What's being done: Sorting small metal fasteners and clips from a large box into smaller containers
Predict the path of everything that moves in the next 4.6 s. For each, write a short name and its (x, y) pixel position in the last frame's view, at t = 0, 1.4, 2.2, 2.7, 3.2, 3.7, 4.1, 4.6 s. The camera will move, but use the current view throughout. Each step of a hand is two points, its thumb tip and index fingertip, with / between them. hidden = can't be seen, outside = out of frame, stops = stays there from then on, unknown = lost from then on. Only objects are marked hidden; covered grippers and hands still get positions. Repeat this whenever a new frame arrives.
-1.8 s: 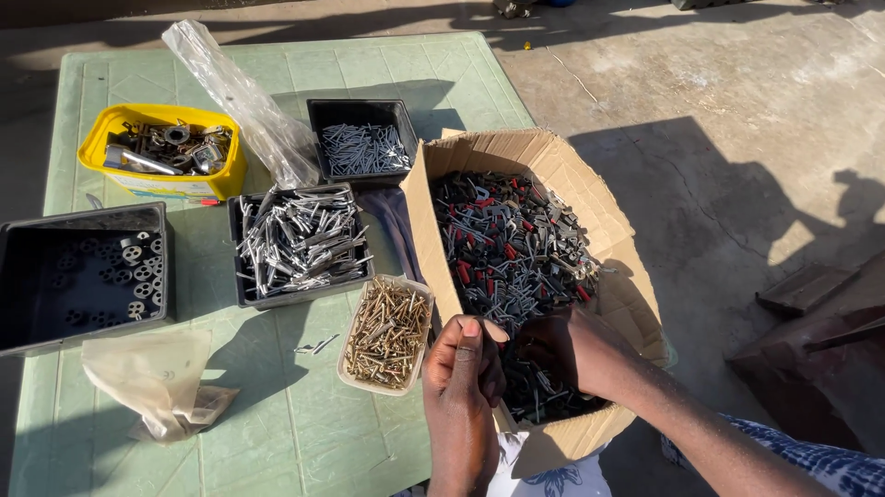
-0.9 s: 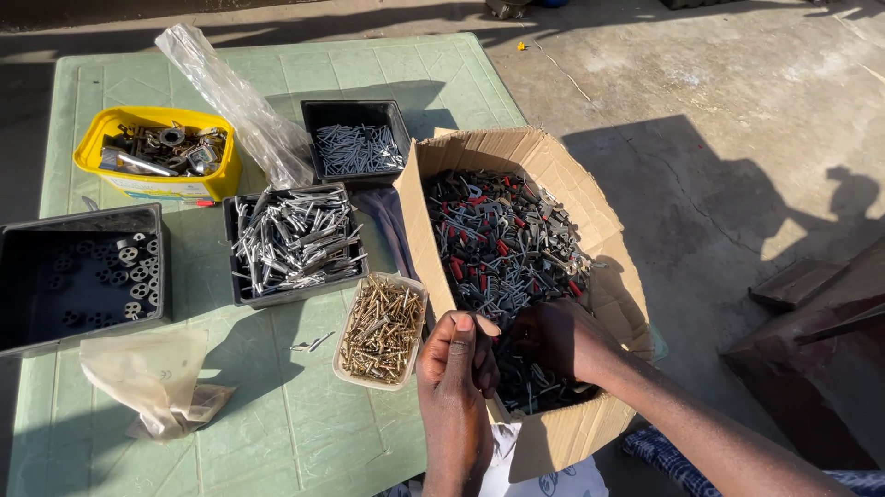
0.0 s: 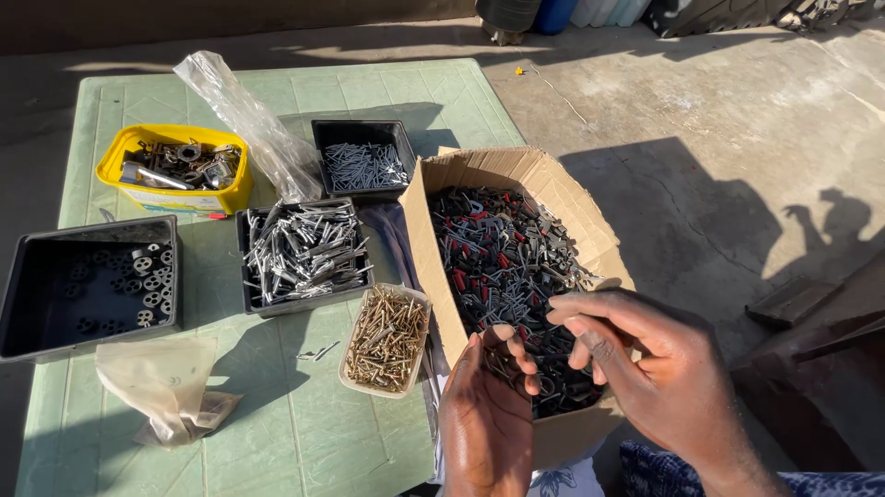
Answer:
handful of brass screws: (501, 363) (526, 358) (538, 398) (512, 394) stops
thin brass screw: (556, 315) (539, 346) hidden hidden hidden hidden hidden hidden
left hand: (478, 339)/(507, 330) (560, 351)/(538, 356) (549, 369)/(551, 373) (530, 362)/(535, 376) stops
right hand: (578, 325)/(552, 308) (573, 350)/(554, 343) (617, 325)/(595, 332) (619, 315)/(595, 325) (595, 295)/(576, 286) (578, 299)/(582, 311) (562, 288)/(563, 282) (578, 327)/(584, 309)

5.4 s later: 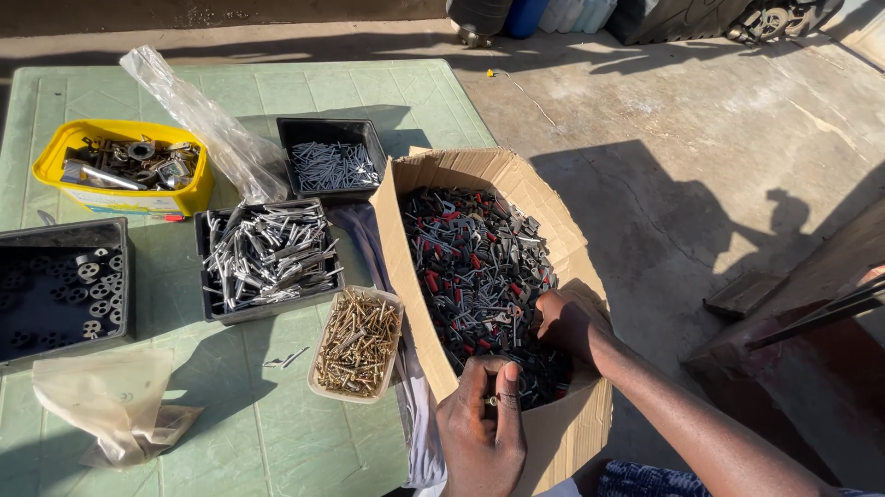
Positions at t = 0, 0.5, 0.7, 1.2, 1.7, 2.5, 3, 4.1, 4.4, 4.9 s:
handful of brass screws: (491, 400) (490, 403) (490, 403) (489, 403) (490, 404) (497, 402) (474, 384) (451, 366) (454, 363) (477, 387)
left hand: (505, 373)/(512, 384) (503, 372)/(510, 385) (504, 371)/(513, 384) (505, 373)/(511, 384) (507, 372)/(513, 382) (510, 374)/(516, 385) (489, 357)/(504, 379) (432, 332)/(454, 347) (436, 336)/(462, 336) (464, 336)/(484, 380)
right hand: (549, 333)/(554, 317) (547, 332)/(554, 336) (550, 345)/(557, 338) (540, 332)/(553, 327) (543, 323)/(558, 320) (553, 333)/(556, 324) (538, 324)/(551, 326) (535, 345)/(524, 345) (512, 324)/(516, 327) (575, 318)/(558, 316)

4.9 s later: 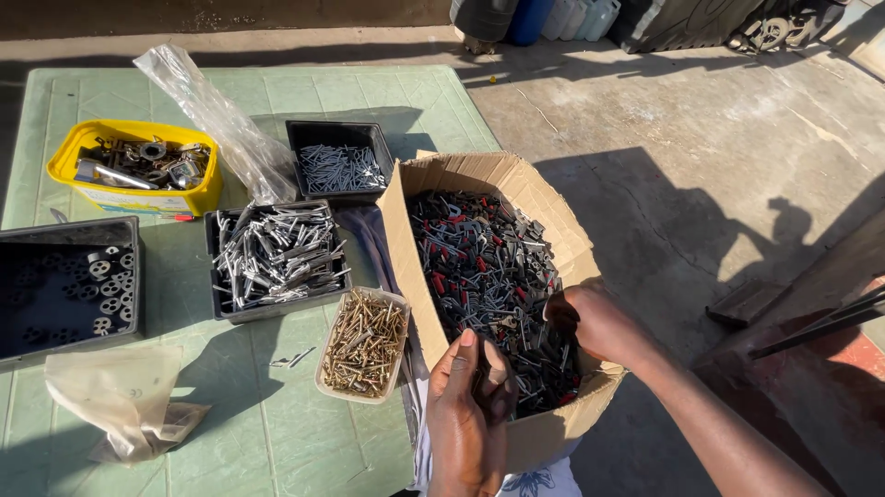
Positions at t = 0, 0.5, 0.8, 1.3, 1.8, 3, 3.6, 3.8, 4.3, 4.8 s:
handful of brass screws: (483, 381) (483, 380) (484, 380) (485, 379) (488, 354) hidden hidden hidden hidden hidden
small thin metal fastener: hidden hidden hidden (547, 279) (527, 293) (527, 317) hidden hidden hidden hidden
left hand: (470, 330)/(490, 374) (479, 336)/(487, 394) (479, 339)/(487, 396) (472, 333)/(498, 355) (464, 321)/(494, 324) (511, 304)/(512, 312) (503, 319)/(500, 326) (499, 319)/(493, 333) (492, 321)/(493, 323) (490, 325)/(492, 324)
right hand: (579, 318)/(562, 316) (557, 316)/(543, 316) (557, 315)/(551, 314) (544, 285)/(539, 282) (536, 303)/(522, 284) (538, 325)/(537, 323) (554, 350)/(567, 354) (541, 320)/(538, 322) (550, 327)/(556, 323) (605, 309)/(600, 315)

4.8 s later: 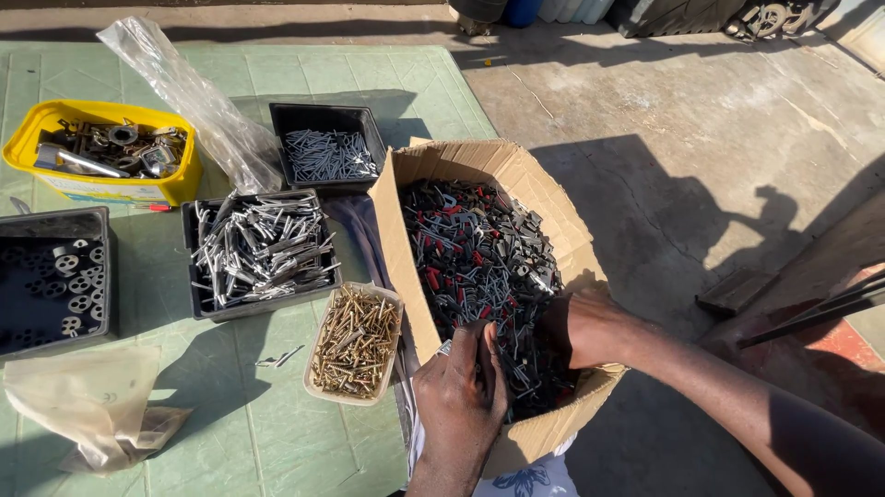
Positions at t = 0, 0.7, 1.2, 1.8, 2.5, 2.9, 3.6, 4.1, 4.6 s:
left hand: (491, 335)/(492, 334) (489, 336)/(490, 336) (487, 337)/(490, 337) (489, 337)/(491, 336) (483, 330)/(480, 333) (485, 338)/(486, 333) (499, 331)/(502, 327) (523, 314)/(518, 313) (494, 344)/(497, 341)
right hand: (607, 312)/(601, 318) (596, 324)/(596, 322) (587, 285)/(575, 289) (583, 282)/(571, 279) (561, 302)/(544, 296) (516, 249)/(523, 270) (514, 329)/(531, 334) (517, 328)/(528, 325) (528, 298)/(518, 290)

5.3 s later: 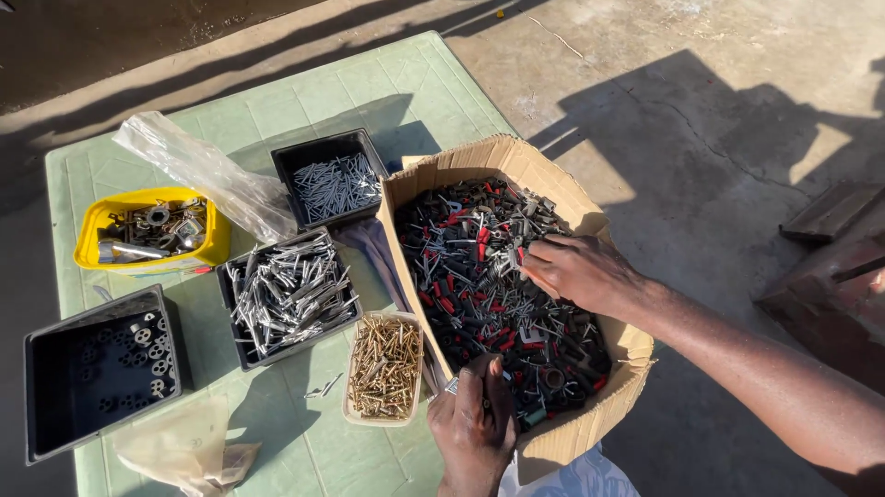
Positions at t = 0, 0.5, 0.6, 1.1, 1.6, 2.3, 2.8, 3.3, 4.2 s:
right hand: (524, 268)/(542, 274) (520, 287)/(537, 300) (515, 274)/(531, 282) (524, 260)/(547, 269) (517, 282)/(530, 294) (518, 219)/(539, 237) (566, 295)/(536, 292) (560, 304)/(561, 305) (567, 367)/(576, 375)

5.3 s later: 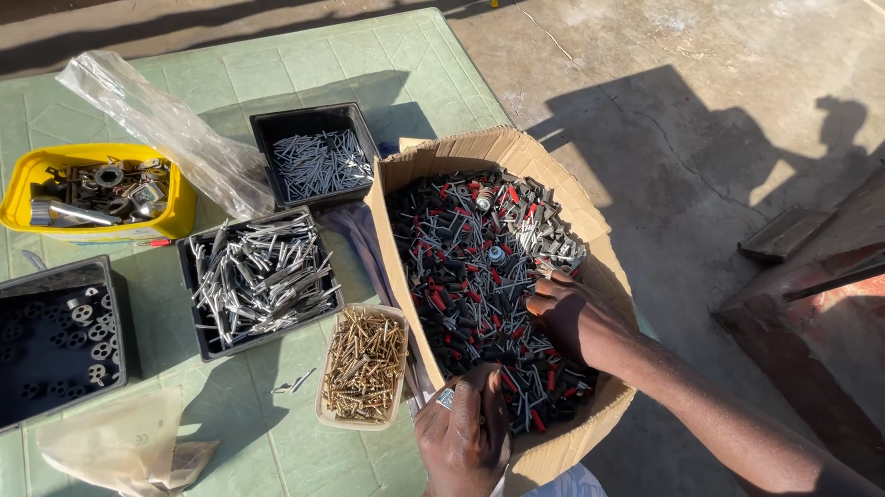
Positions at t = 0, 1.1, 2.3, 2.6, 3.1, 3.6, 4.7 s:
flat silver metal clip: hidden hidden (545, 298) (542, 307) (607, 267) hidden hidden
left hand: (493, 380)/(496, 370) (464, 371)/(488, 422) (464, 374)/(486, 421) (464, 377)/(482, 422) (464, 375)/(485, 421) (466, 378)/(479, 426) (485, 366)/(485, 336)
right hand: (536, 309)/(548, 322) (544, 303)/(533, 288) (554, 273)/(539, 295) (537, 285)/(552, 305) (615, 238)/(601, 257) (551, 281)/(550, 296) (557, 358)/(561, 354)

